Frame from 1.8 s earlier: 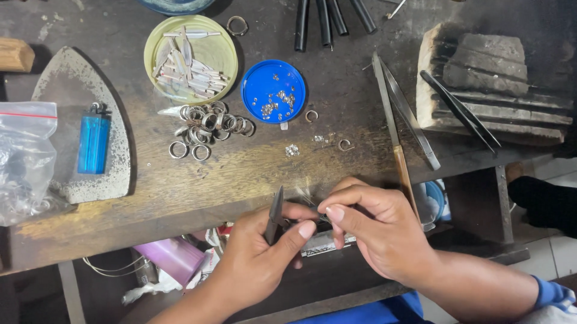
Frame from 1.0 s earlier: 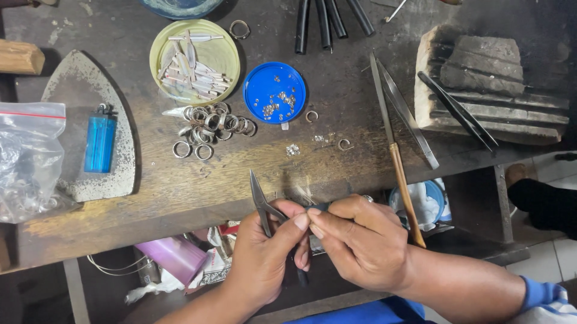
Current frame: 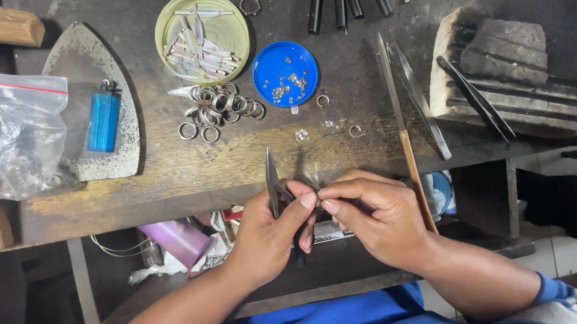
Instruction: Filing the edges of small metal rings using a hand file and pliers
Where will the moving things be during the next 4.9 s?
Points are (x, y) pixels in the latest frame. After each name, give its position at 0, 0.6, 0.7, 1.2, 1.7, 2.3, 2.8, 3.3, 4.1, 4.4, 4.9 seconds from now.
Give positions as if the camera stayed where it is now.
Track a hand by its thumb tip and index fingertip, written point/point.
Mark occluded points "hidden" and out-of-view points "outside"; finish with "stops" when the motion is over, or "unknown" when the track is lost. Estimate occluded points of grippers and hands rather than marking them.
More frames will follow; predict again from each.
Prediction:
dark metal needle-nose pliers: (274, 185) (274, 189) (274, 188) (277, 190) (277, 189) (274, 190) (278, 197) (304, 222) (302, 224) (302, 224) (290, 227)
tiny metal ring: (319, 200) (321, 201) (321, 201) (319, 201) (319, 201) (320, 200) (324, 201) (335, 201) (334, 200) (334, 199) (310, 200)
left hand: (312, 195)/(314, 210) (316, 203)/(319, 207) (316, 204)/(319, 207) (316, 202)/(317, 210) (314, 203)/(318, 209) (314, 200)/(317, 211) (319, 203)/(320, 214) (313, 231)/(307, 224) (307, 230)/(290, 233) (306, 229)/(289, 232) (308, 226)/(289, 249)
right hand: (325, 204)/(319, 195) (327, 202)/(323, 195) (326, 202)/(322, 195) (324, 205)/(321, 196) (322, 206)/(322, 196) (324, 205)/(323, 196) (331, 203)/(329, 202) (340, 202)/(340, 209) (337, 201)/(336, 206) (339, 200)/(337, 203) (406, 149)/(407, 133)

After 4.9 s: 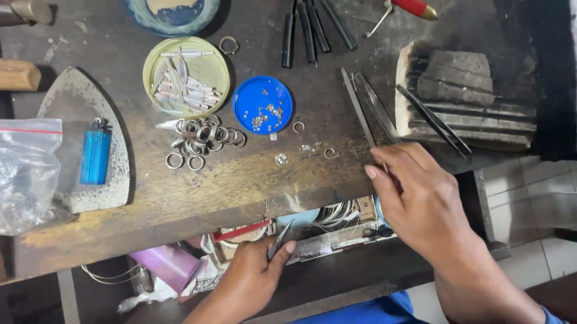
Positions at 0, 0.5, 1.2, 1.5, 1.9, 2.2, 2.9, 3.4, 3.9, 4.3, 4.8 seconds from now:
dark metal needle-nose pliers: (275, 247) (278, 242) (289, 238) (294, 237) (294, 235) (293, 235) (299, 268) (302, 272) (302, 271) (302, 271) (289, 237)
hand file with wooden handle: (375, 151) (380, 194) (342, 263) (346, 274) (344, 268) (329, 247) (333, 231) (335, 234) (334, 234) (334, 233) (338, 233)
tiny metal ring: (293, 220) (291, 213) (301, 208) (301, 207) (303, 206) (302, 206) (326, 250) (329, 255) (328, 254) (328, 253) (303, 210)
left hand: (292, 245)/(274, 268) (293, 240)/(276, 262) (305, 235)/(297, 257) (307, 235)/(306, 254) (307, 234)/(304, 252) (306, 233)/(300, 257) (317, 268)/(300, 281) (320, 276)/(308, 282) (319, 275)/(308, 279) (319, 273)/(306, 279) (301, 237)/(290, 255)
right hand: (371, 171)/(372, 156) (393, 219)/(383, 189) (355, 281)/(340, 248) (358, 286)/(342, 257) (356, 280)/(340, 251) (342, 262)/(327, 234) (330, 257)/(329, 217) (331, 258)/(333, 225) (329, 258)/(330, 223) (330, 258)/(331, 221) (348, 247)/(338, 217)

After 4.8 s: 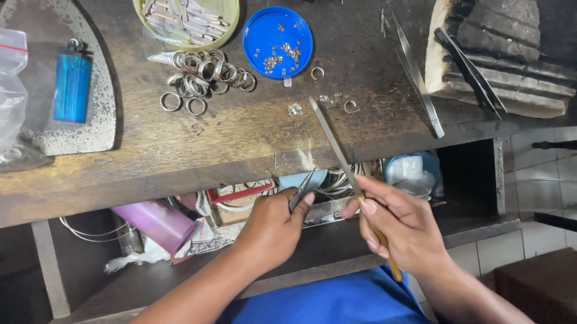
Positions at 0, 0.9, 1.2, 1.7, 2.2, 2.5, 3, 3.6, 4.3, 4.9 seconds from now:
dark metal needle-nose pliers: (298, 197) (298, 196) (297, 196) (298, 196) (298, 196) (297, 195) (297, 198) (302, 207) (308, 224) (308, 220)
hand file with wooden handle: (357, 191) (356, 228) (352, 221) (361, 215) (356, 222) (342, 203) (343, 208) (363, 174) (355, 192) (351, 185)
tiny metal ring: (315, 168) (315, 168) (315, 167) (316, 166) (316, 167) (314, 166) (315, 168) (331, 184) (342, 211) (340, 206)
left hand: (311, 197)/(297, 216) (310, 196)/(300, 218) (310, 196)/(302, 215) (310, 196)/(300, 215) (310, 196)/(298, 217) (310, 196)/(301, 215) (310, 196)/(304, 213) (317, 208)/(306, 219) (327, 233)/(317, 229) (324, 225)/(312, 227)
right hand: (367, 207)/(357, 174) (364, 238)/(351, 210) (362, 234)/(348, 205) (369, 228)/(356, 199) (367, 233)/(351, 205) (354, 217)/(338, 189) (355, 223)/(341, 194) (363, 199)/(364, 160) (342, 209)/(348, 175) (342, 205)/(346, 169)

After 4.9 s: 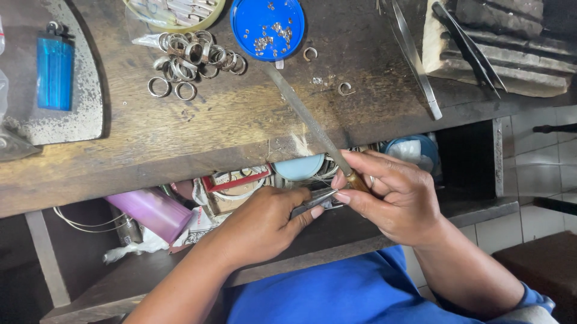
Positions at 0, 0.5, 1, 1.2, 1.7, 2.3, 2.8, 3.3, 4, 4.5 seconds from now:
dark metal needle-nose pliers: (305, 207) (304, 206) (290, 185) (288, 181) (289, 182) (298, 196) (302, 207) (302, 207) (286, 180) (289, 180)
hand file with wooden handle: (347, 170) (347, 168) (358, 166) (362, 196) (351, 197) (355, 155) (345, 174) (344, 173) (366, 194) (360, 195)
tiny metal ring: (337, 192) (337, 189) (315, 160) (310, 156) (311, 157) (329, 179) (334, 195) (334, 196) (310, 155) (312, 156)
left hand: (321, 212)/(310, 214) (322, 211)/(310, 213) (304, 185)/(294, 195) (299, 179)/(292, 188) (300, 180)/(295, 186) (312, 198)/(296, 206) (320, 213)/(303, 215) (319, 214)/(302, 214) (299, 179)/(292, 191) (302, 180)/(291, 196)
right hand: (338, 191)/(342, 154) (339, 191)/(342, 151) (355, 192)/(354, 151) (374, 208)/(359, 180) (363, 208)/(346, 183) (350, 179)/(348, 138) (338, 197)/(340, 159) (335, 198)/(336, 155) (376, 206)/(359, 178) (371, 204)/(351, 179)

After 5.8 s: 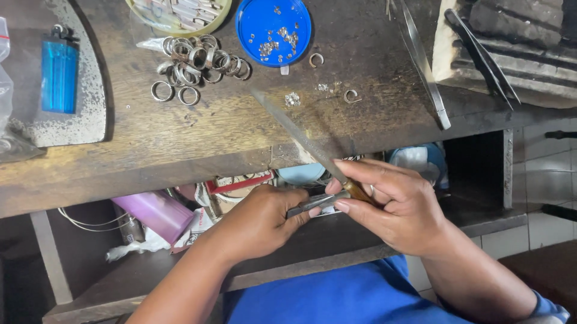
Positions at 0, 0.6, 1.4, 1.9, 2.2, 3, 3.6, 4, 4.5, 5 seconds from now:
dark metal needle-nose pliers: (302, 207) (301, 210) (289, 186) (291, 187) (292, 187) (295, 194) (300, 209) (301, 209) (301, 207) (289, 186)
hand file with wooden handle: (345, 182) (345, 181) (362, 205) (348, 199) (359, 209) (355, 163) (346, 178) (345, 177) (343, 175) (371, 212)
tiny metal ring: (335, 197) (334, 199) (314, 160) (315, 161) (316, 161) (324, 174) (333, 196) (334, 196) (334, 194) (314, 162)
left hand: (318, 213)/(303, 215) (319, 218)/(304, 217) (301, 185)/(296, 192) (305, 186)/(300, 195) (306, 186)/(305, 189) (307, 198)/(292, 207) (316, 213)/(300, 215) (318, 213)/(298, 217) (316, 213)/(302, 214) (301, 186)/(293, 199)
right hand: (338, 201)/(338, 163) (336, 199)/(335, 163) (374, 216)/(357, 189) (361, 210)/(343, 185) (369, 221)/(354, 197) (359, 181)/(350, 147) (336, 196)/(340, 161) (334, 197)/(338, 160) (333, 196)/(337, 157) (383, 222)/(365, 196)

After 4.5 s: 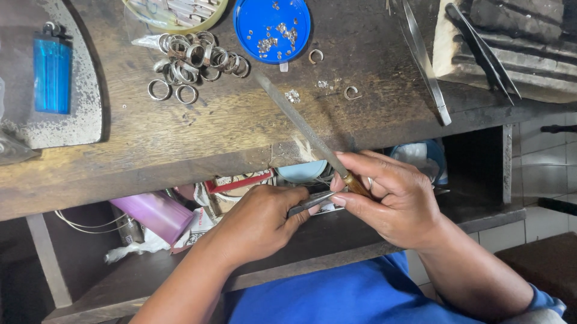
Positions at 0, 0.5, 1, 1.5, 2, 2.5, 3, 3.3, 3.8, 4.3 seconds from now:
dark metal needle-nose pliers: (302, 206) (290, 185) (292, 186) (292, 185) (292, 185) (292, 185) (292, 185) (292, 188) (299, 200) (301, 206)
hand file with wooden handle: (344, 174) (372, 210) (370, 212) (370, 211) (371, 208) (361, 204) (359, 204) (346, 175) (357, 149) (347, 172)
tiny metal ring: (335, 193) (314, 160) (316, 161) (316, 161) (317, 160) (316, 161) (316, 161) (317, 164) (332, 185) (334, 193)
left hand: (317, 212)/(303, 212) (302, 184)/(294, 198) (303, 186)/(301, 194) (304, 185)/(302, 193) (303, 186)/(299, 196) (303, 186)/(302, 195) (303, 186)/(301, 195) (306, 191)/(291, 207) (306, 207)/(297, 209) (317, 212)/(297, 214)
right hand: (334, 195)/(338, 156) (384, 220)/(367, 194) (380, 220)/(361, 194) (380, 220)/(362, 194) (380, 216)/(363, 191) (370, 215)/(353, 188) (368, 214)/(351, 188) (357, 186)/(340, 158) (349, 180)/(353, 134) (337, 193)/(341, 154)

